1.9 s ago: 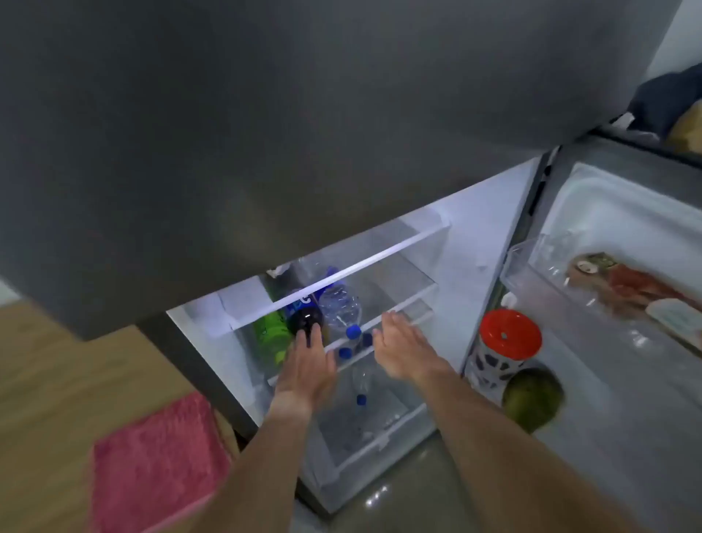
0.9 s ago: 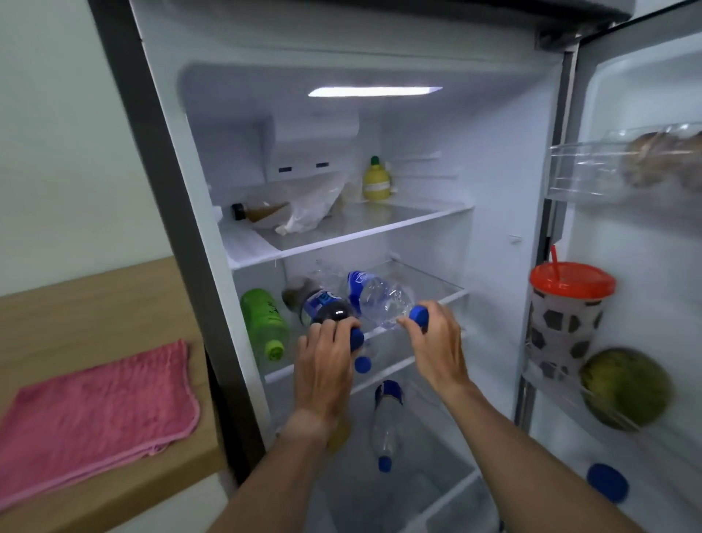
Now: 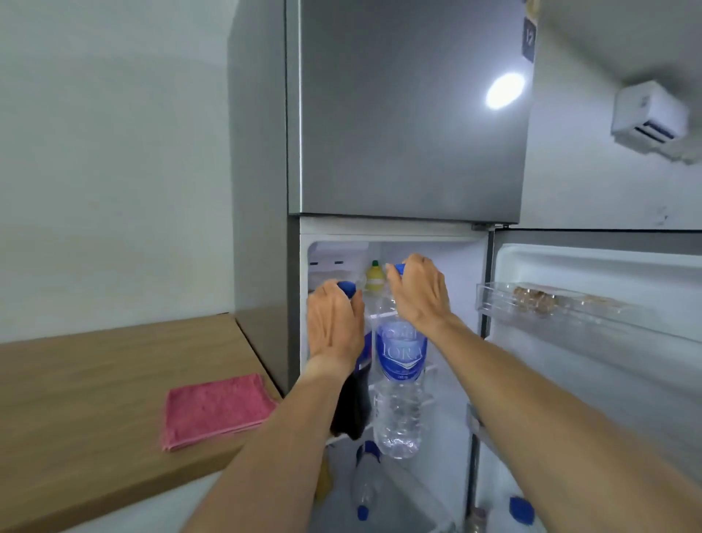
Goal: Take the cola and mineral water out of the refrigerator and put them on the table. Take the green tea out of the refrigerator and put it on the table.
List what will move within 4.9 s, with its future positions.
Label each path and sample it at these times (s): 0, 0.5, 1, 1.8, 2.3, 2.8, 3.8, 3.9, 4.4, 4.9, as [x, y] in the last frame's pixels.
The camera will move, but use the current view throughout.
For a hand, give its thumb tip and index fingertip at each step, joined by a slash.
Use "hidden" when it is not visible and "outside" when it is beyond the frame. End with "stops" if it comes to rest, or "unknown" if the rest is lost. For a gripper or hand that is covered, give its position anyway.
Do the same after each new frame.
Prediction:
cola bottle: [353, 371] [266, 324] [141, 299] [89, 322] stops
clear mineral water bottle with blue label: [399, 368] [338, 300] [204, 273] [163, 305] [160, 299] stops
green tea bottle: [309, 369] [309, 369] [309, 369] [309, 369] [309, 369] [309, 369] [333, 354] [333, 355] [339, 360] [369, 334]
left hand: [353, 288]/[344, 287] [250, 197]/[251, 213] [139, 203]/[134, 207] [90, 234]/[65, 242] [92, 228]/[61, 198] [254, 306]/[238, 273] [342, 381]/[351, 362] [342, 383]/[353, 365] [355, 369]/[361, 361] [380, 317]/[369, 321]
right hand: [391, 262]/[404, 271] [335, 158]/[354, 179] [196, 155]/[210, 178] [140, 204]/[155, 214] [165, 233]/[183, 207] [289, 309]/[301, 273] [360, 389]/[369, 376] [361, 389]/[368, 377] [381, 389]/[395, 371] [398, 357]/[415, 333]

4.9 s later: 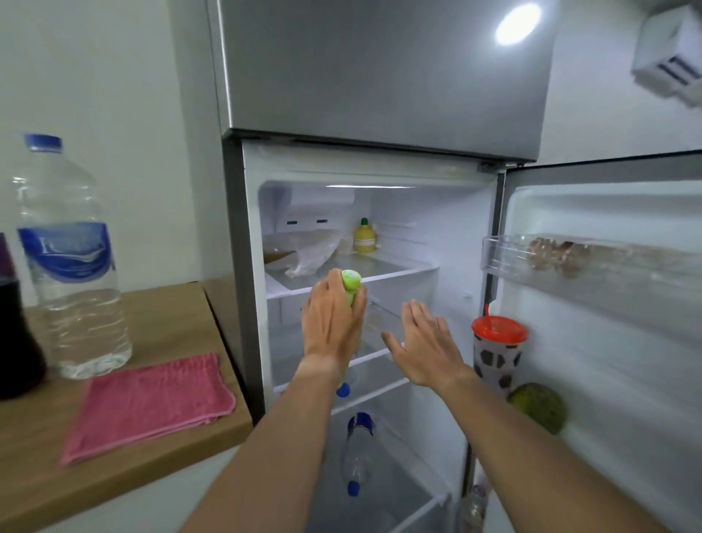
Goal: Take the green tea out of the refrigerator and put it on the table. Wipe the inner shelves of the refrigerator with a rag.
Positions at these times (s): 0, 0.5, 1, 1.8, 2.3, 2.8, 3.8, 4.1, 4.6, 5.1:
green tea bottle: [348, 302] [241, 308] outside outside outside outside hidden hidden hidden hidden
pink rag: [151, 403] [151, 403] [151, 403] [170, 392] [177, 410] [277, 413] [393, 350] [407, 342] [388, 320] [367, 322]
left hand: [362, 281]/[348, 286] [240, 188]/[222, 204] outside outside outside [152, 384]/[110, 346] [337, 334]/[325, 329] [326, 327]/[314, 328] [321, 325]/[305, 318] [322, 325]/[306, 318]
right hand: [386, 329]/[408, 299] [322, 319]/[359, 273] [80, 326]/[149, 266] [58, 412]/[126, 362] [84, 421]/[123, 381] [238, 397]/[246, 389] [385, 336]/[379, 325] [392, 323]/[389, 323] [370, 304]/[370, 299] [338, 317]/[341, 309]

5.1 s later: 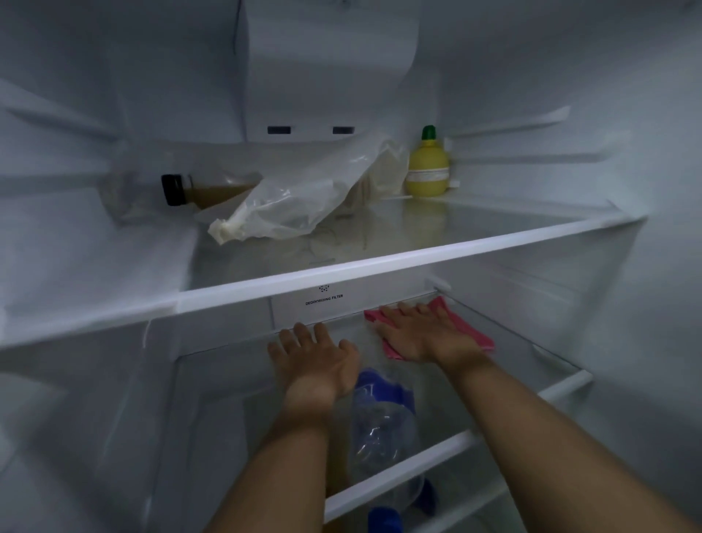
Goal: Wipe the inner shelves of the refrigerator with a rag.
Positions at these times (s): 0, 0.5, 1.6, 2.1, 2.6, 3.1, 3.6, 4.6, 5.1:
pink rag: [430, 329] [466, 362] [403, 326] [498, 344] [395, 398] [510, 368] [327, 351] [493, 356] [383, 446]
left hand: [342, 339]/[316, 321] [308, 352]/[298, 338] [306, 357]/[286, 335] [303, 355]/[282, 337] [279, 379]/[255, 362] [263, 387]/[229, 368] [260, 389]/[230, 360] [258, 389]/[227, 366] [236, 464]/[217, 440]
right hand: [374, 321]/[381, 303] [409, 361]/[411, 327] [356, 322]/[354, 302] [450, 343]/[440, 316] [323, 400]/[330, 359] [448, 368]/[445, 334] [273, 362]/[267, 335] [434, 356]/[429, 328] [318, 455]/[315, 404]

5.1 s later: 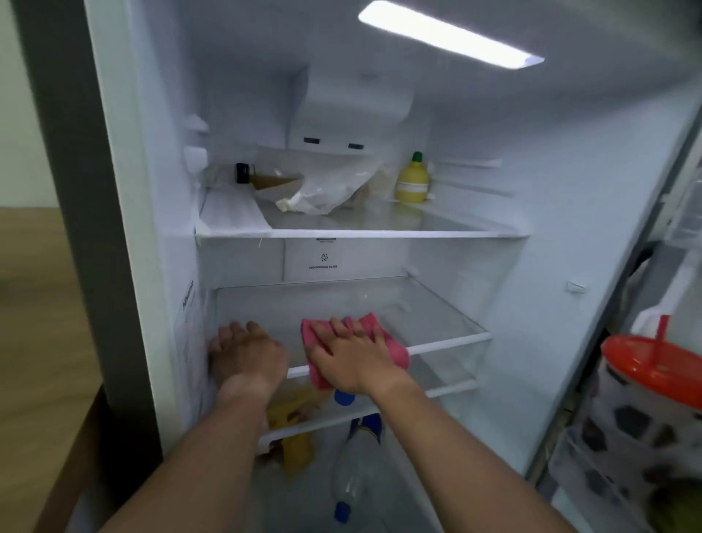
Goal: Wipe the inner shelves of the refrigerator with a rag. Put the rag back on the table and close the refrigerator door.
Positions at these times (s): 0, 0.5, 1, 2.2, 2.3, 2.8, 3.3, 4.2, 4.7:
pink rag: [351, 348] [448, 344] [342, 362] [326, 456] [332, 467] hidden outside outside outside
lower refrigerator door: [658, 374] [658, 374] [658, 374] [658, 374] [658, 374] [658, 374] [658, 374] [658, 374] outside
left hand: [264, 342]/[250, 333] [265, 346]/[251, 336] [276, 348]/[270, 343] [273, 380]/[288, 403] [266, 374]/[281, 401] unknown
right hand: [313, 343]/[313, 323] [416, 331]/[424, 317] [302, 355]/[307, 328] [380, 397]/[390, 393] [393, 395]/[411, 404] [221, 289]/[238, 309] outside outside outside

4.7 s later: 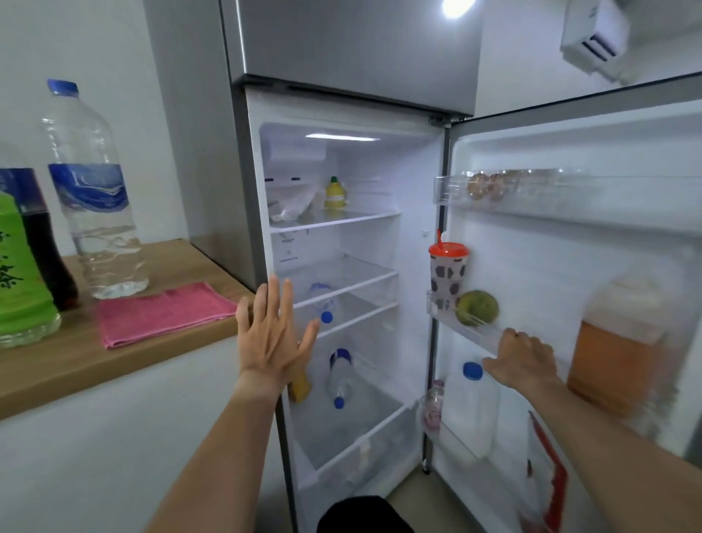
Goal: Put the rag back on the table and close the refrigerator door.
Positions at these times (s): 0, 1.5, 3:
lower refrigerator door: [570, 319] [514, 304] [376, 302]
left hand: [317, 318]/[284, 280] [245, 302]/[227, 283] [213, 319]/[200, 304]
right hand: [487, 358]/[508, 346] [328, 308]/[358, 284] [262, 241]/[302, 198]

